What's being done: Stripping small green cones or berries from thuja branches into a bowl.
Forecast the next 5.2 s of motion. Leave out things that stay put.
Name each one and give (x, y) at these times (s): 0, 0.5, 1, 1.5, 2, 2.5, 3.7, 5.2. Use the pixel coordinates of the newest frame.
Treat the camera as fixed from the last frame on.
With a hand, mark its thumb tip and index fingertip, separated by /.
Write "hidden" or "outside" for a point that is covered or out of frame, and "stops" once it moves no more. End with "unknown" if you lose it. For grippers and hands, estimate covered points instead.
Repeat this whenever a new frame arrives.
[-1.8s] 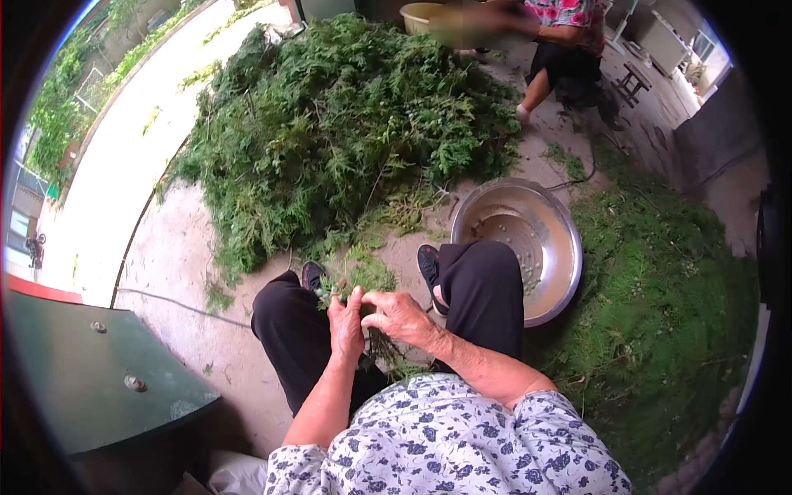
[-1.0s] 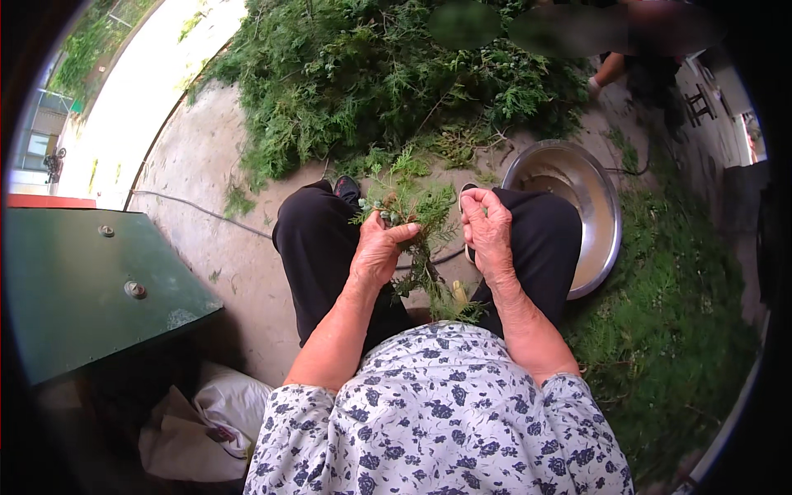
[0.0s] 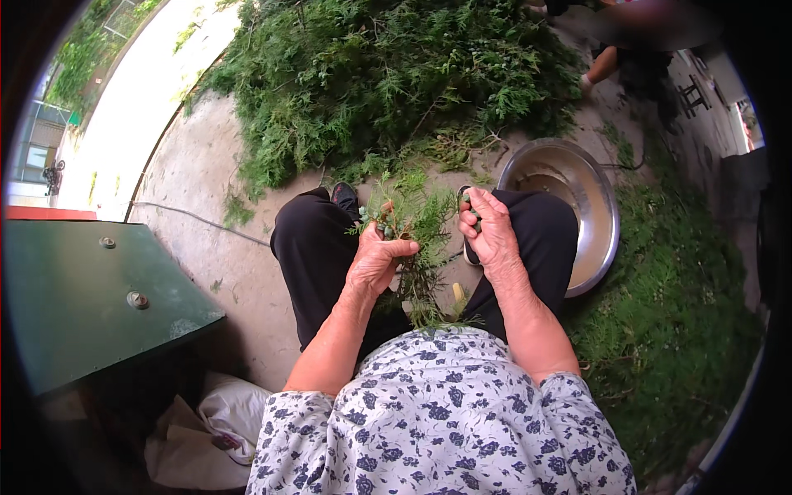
green thuja branch: (416, 235) (407, 234) (418, 224) (416, 214) (413, 228) (412, 242) (418, 244) (422, 219)
left hand: (419, 244)/(401, 205) (424, 244)/(405, 200) (408, 228)/(401, 212) (420, 216)/(420, 217) (424, 238)/(411, 247) (419, 231)/(410, 241) (423, 230)/(416, 247) (427, 230)/(418, 222)
right hand: (471, 192)/(465, 197) (425, 231)/(426, 223) (440, 215)/(437, 215) (439, 216)/(439, 206) (419, 225)/(420, 208) (421, 225)/(417, 223) (435, 214)/(433, 215) (447, 211)/(438, 210)

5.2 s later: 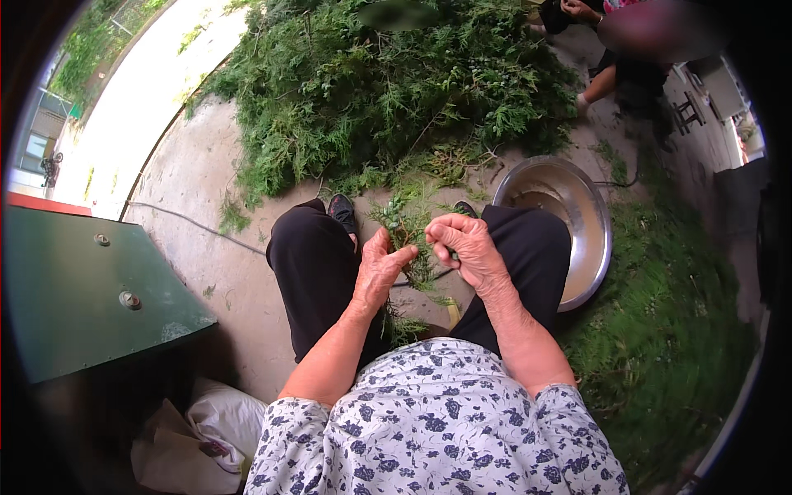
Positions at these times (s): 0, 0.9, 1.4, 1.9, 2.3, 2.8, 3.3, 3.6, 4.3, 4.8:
green thuja branch: (406, 240) (409, 258) (416, 249) (439, 269) (424, 294) (430, 282) (419, 274) (414, 269) (416, 283) (411, 259)
left hand: (411, 250)/(402, 242) (406, 254)/(405, 263) (394, 248)/(398, 252) (408, 269)/(415, 255) (416, 274)/(417, 265) (417, 256)/(412, 256) (405, 252)/(403, 252) (407, 249)/(412, 251) (405, 255)/(398, 244) (396, 248)/(390, 246)
right hand: (430, 231)/(422, 231) (528, 201)/(520, 197) (573, 248)/(571, 249) (468, 215)/(459, 208) (425, 269)/(414, 255) (441, 219)/(442, 210) (419, 233)/(416, 232) (409, 253)/(409, 242) (410, 265)/(412, 259) (452, 206)/(447, 213)

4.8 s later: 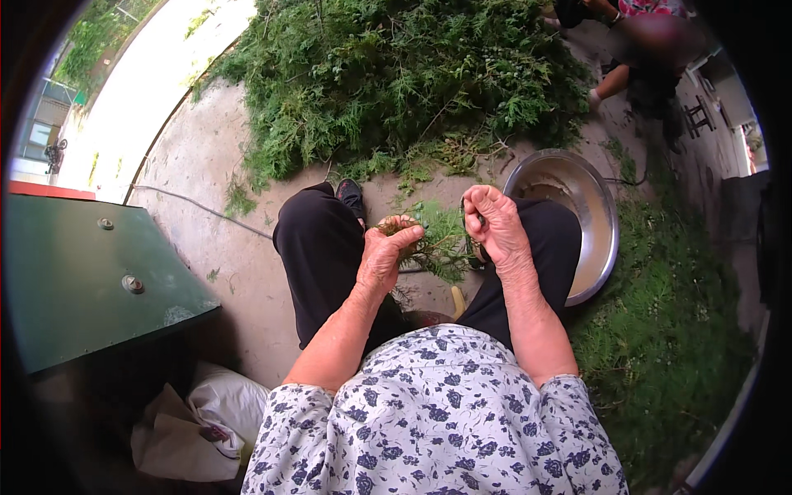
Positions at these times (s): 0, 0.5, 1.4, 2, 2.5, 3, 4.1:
green thuja branch: (433, 241) (437, 253) (432, 257) (431, 262) (396, 215) (402, 210) (413, 229)
left hand: (419, 228)/(413, 226) (426, 239)/(419, 236) (423, 240)/(420, 238) (423, 244)/(425, 245) (368, 202)/(371, 204) (364, 204)/(371, 207) (387, 215)/(391, 218)
right hand: (481, 191)/(475, 197) (433, 222)/(424, 211) (433, 228)/(429, 224) (432, 224)/(425, 226) (597, 181)/(598, 169) (583, 197)/(580, 188) (437, 225)/(432, 213)

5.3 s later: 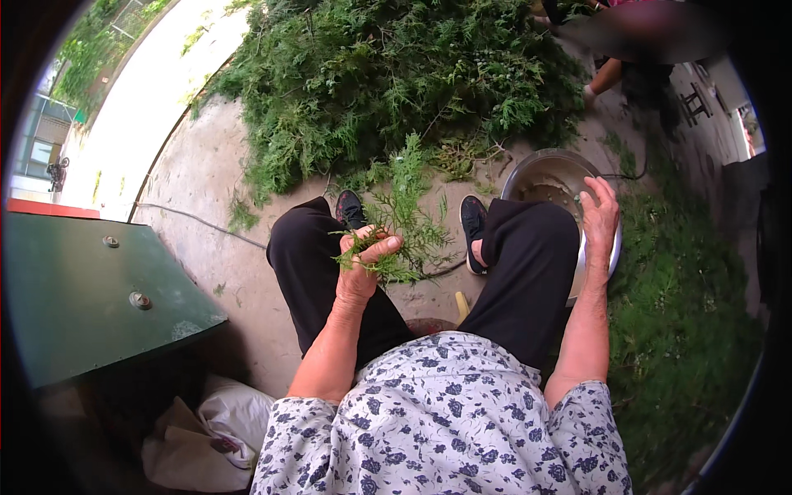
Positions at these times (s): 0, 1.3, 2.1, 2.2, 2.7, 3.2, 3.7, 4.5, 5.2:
green thuja branch: (398, 229) (418, 241) (418, 248) (418, 248) (417, 251) (413, 254) (420, 256) (412, 264) (412, 260)
left hand: (394, 240)/(394, 241) (416, 230)/(409, 226) (415, 240)/(409, 237) (416, 238)/(411, 240) (412, 231)/(413, 229) (414, 236)/(416, 239) (425, 243)/(418, 238) (415, 236)/(409, 248) (415, 234)/(414, 243)
right hand: (586, 188)/(586, 176) (419, 236)/(419, 233) (421, 224)/(416, 207) (430, 213)/(423, 203) (426, 229)/(418, 222) (432, 225)/(426, 220) (420, 212)/(421, 211) (417, 228)/(420, 217) (450, 198)/(442, 208)

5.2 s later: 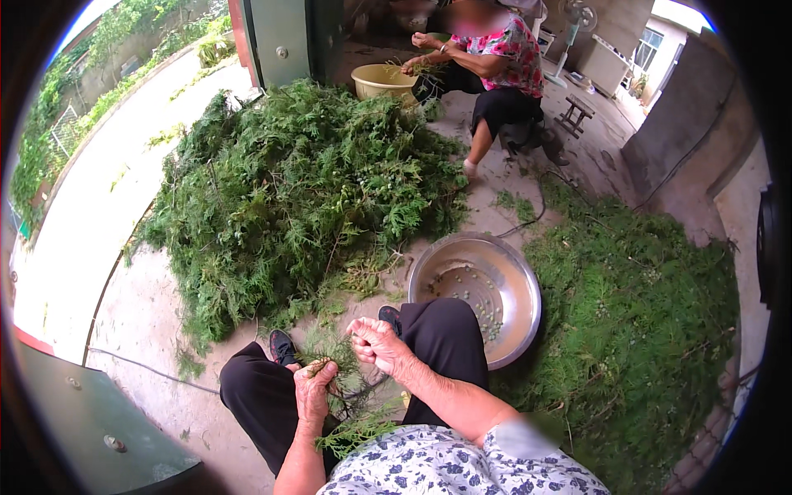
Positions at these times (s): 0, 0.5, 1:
green thuja branch: (339, 384) (349, 395) (370, 378)
left hand: (334, 363)/(337, 369) (350, 388)/(347, 377) (379, 402)/(394, 386)
right hand: (355, 325)/(351, 335) (347, 363)/(345, 369) (382, 360)/(379, 360)

